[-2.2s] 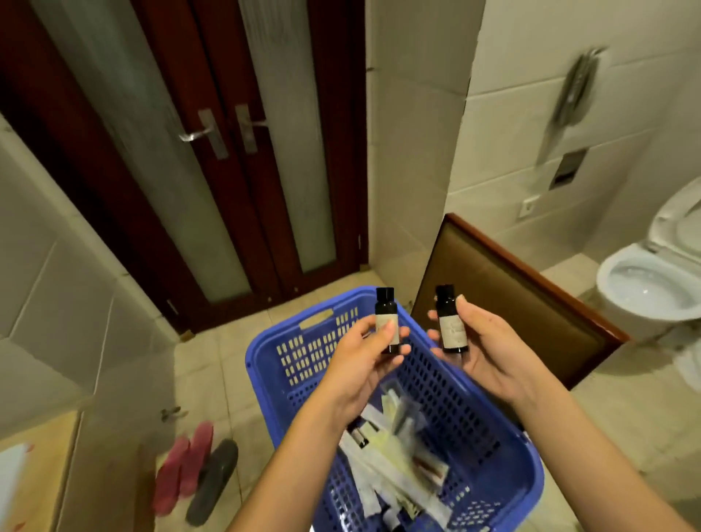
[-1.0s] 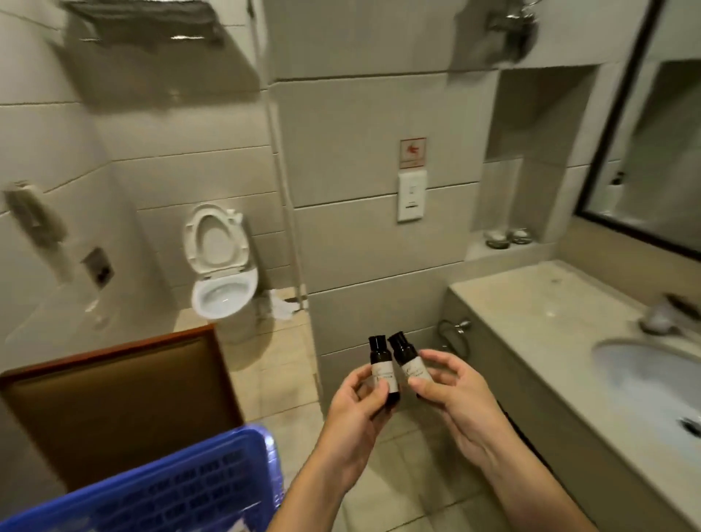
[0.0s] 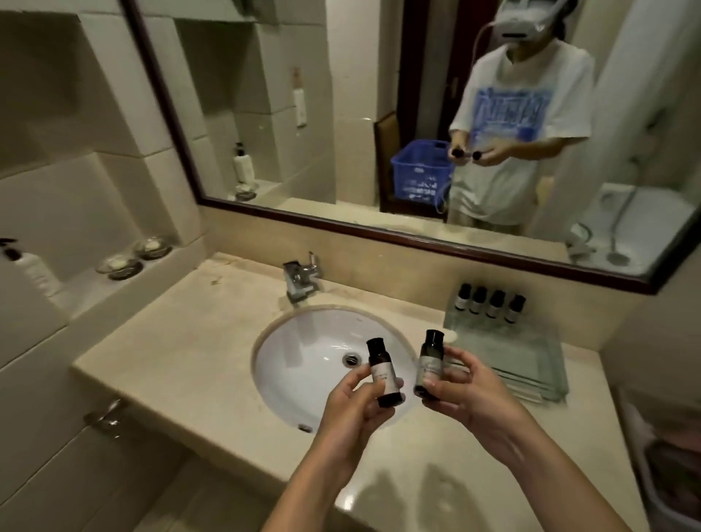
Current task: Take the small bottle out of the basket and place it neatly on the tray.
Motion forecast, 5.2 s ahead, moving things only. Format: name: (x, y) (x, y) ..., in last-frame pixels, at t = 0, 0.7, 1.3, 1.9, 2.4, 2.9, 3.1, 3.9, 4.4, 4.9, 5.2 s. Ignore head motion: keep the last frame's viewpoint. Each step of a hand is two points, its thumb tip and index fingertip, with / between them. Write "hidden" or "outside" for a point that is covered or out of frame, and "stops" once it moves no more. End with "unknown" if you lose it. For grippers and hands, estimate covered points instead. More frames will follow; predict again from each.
small dark bottle with pale label: (383, 373) (483, 331) (521, 336) (531, 326) (530, 330) (541, 326) (533, 312) stops
small dark bottle with pale label: (429, 365) (525, 328) (555, 317) (550, 316) stops
left hand: (383, 382)/(390, 366) (487, 332)/(486, 323) (531, 340)/(528, 328) (539, 334)/(539, 316) (536, 337)/(535, 319) (534, 337)/(536, 317) (524, 342)/(527, 327) (538, 337)/(532, 320) (539, 335)/(533, 319) (529, 337)/(524, 334) (511, 326)/(509, 325)
right hand: (419, 389)/(428, 349) (506, 341)/(519, 332) (542, 325)/(553, 313) (541, 325)/(551, 311) (566, 323)/(568, 313) (544, 316)/(543, 309) (535, 305)/(531, 297) (532, 304)/(530, 293) (533, 304)/(529, 292) (570, 316)/(570, 306) (543, 327)/(555, 320)

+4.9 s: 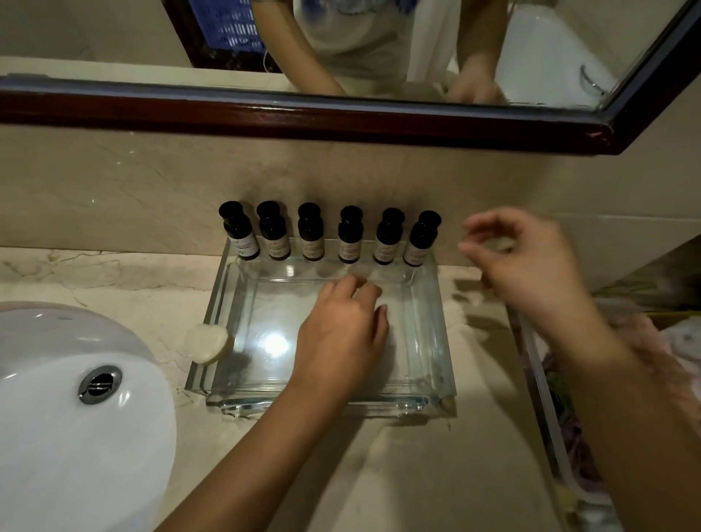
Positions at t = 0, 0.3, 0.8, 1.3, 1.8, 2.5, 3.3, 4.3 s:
left hand: (382, 300)/(376, 289) (348, 278)/(349, 273) (350, 282)/(349, 262) (347, 286)/(350, 258) (337, 286)/(346, 264) (247, 398)/(256, 356) unknown
right hand: (457, 240)/(456, 218) (410, 263)/(432, 237) (406, 257)/(420, 224) (413, 263)/(432, 234) (397, 241)/(424, 212) (384, 393)/(382, 367) unknown

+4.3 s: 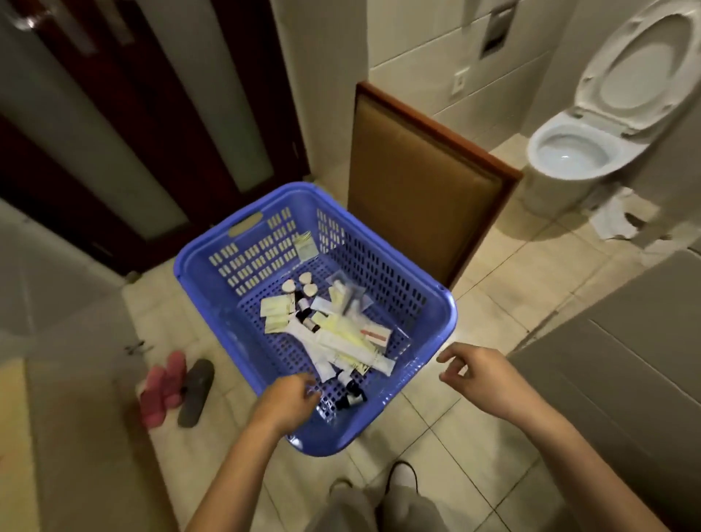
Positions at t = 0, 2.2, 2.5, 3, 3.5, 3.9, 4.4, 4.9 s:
small dark bottle with pale label: (308, 321) (308, 321) (308, 321) (308, 321) (306, 321) (306, 319) (313, 295) (368, 268)
small dark bottle with pale label: (349, 400) (358, 383) (345, 371) (321, 335) (332, 324) (350, 324) (347, 305) (396, 287)
small dark bottle with white label: (348, 382) (342, 363) (337, 346) (323, 339) (323, 339) (323, 339) (323, 339) hidden
left hand: (321, 387)/(316, 377) (348, 375)/(340, 381) (338, 361)/(325, 368) (319, 311)/(315, 317) (303, 310)/(300, 320) (315, 316)/(307, 323) (320, 292)/(317, 294) (360, 264)/(367, 256)
right hand: (439, 372)/(434, 362) (350, 368)/(356, 367) (345, 348)/(350, 348) (323, 328)/(330, 320) (323, 329)/(329, 331) (340, 330)/(348, 327) (332, 309)/(337, 309) (378, 288)/(369, 286)

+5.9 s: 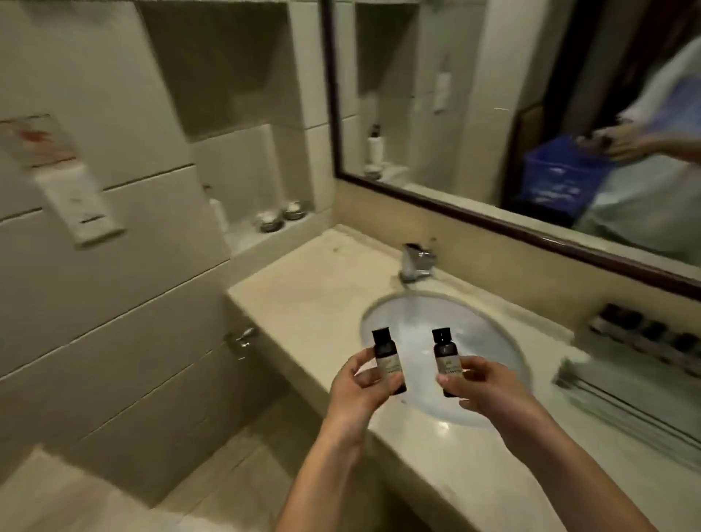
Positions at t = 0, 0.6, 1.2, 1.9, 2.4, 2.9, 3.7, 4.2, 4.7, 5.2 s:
small dark bottle with pale label: (388, 361) (638, 361) (611, 319) (597, 327) stops
small dark bottle with pale label: (448, 362) outside (687, 364) (623, 338) (619, 336) stops
left hand: (404, 378)/(388, 349) (648, 379)/(637, 373) (608, 334)/(604, 322) (597, 341)/(597, 326) (596, 339)/(588, 313) (595, 339)/(589, 312) (597, 340)/(590, 312) (584, 324)/(582, 296) (591, 337)/(588, 302) (594, 342)/(591, 307)
right hand: (433, 381)/(434, 371) (688, 403)/(685, 397) (665, 368)/(673, 366) (608, 340)/(622, 335) (606, 339)/(620, 334) (604, 342)/(622, 340) (605, 341)/(617, 341) (653, 311)/(655, 307) (624, 311)/(633, 312) (624, 310)/(632, 306)

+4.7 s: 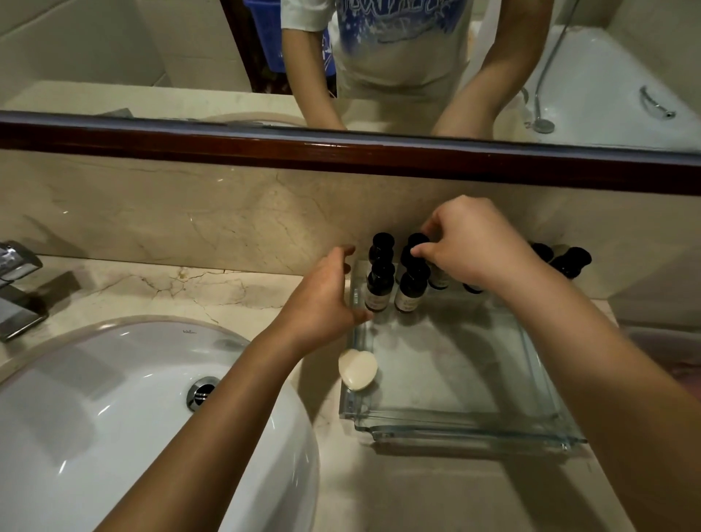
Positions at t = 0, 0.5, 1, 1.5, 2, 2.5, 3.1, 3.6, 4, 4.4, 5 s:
left hand: (376, 310)/(356, 237) (384, 314)/(364, 242) (384, 314)/(364, 241) (383, 315)/(365, 243) (360, 326)/(345, 265) outside/(337, 453) unknown
right hand: (408, 241)/(421, 231) (408, 239)/(418, 220) (412, 249)/(414, 233) (414, 249)/(420, 225) (487, 316)/(484, 315) (566, 413)/(543, 385) unknown

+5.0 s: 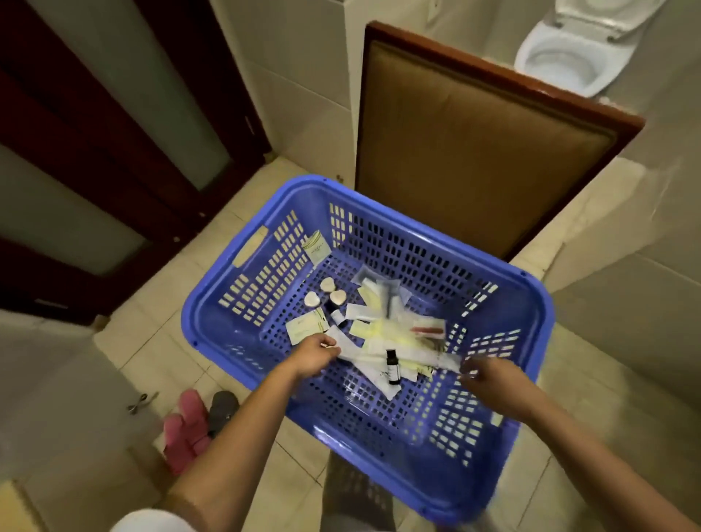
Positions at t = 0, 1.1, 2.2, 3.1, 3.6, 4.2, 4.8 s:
small dark bottle with white label: (335, 314) (332, 309) (638, 460) hidden hidden hidden hidden
small dark bottle with white label: (393, 367) (394, 362) outside hidden hidden hidden hidden
left hand: (339, 347)/(335, 348) (341, 312)/(323, 306) (636, 456)/(664, 430) unknown
right hand: (462, 377)/(460, 373) (386, 362)/(401, 364) outside unknown

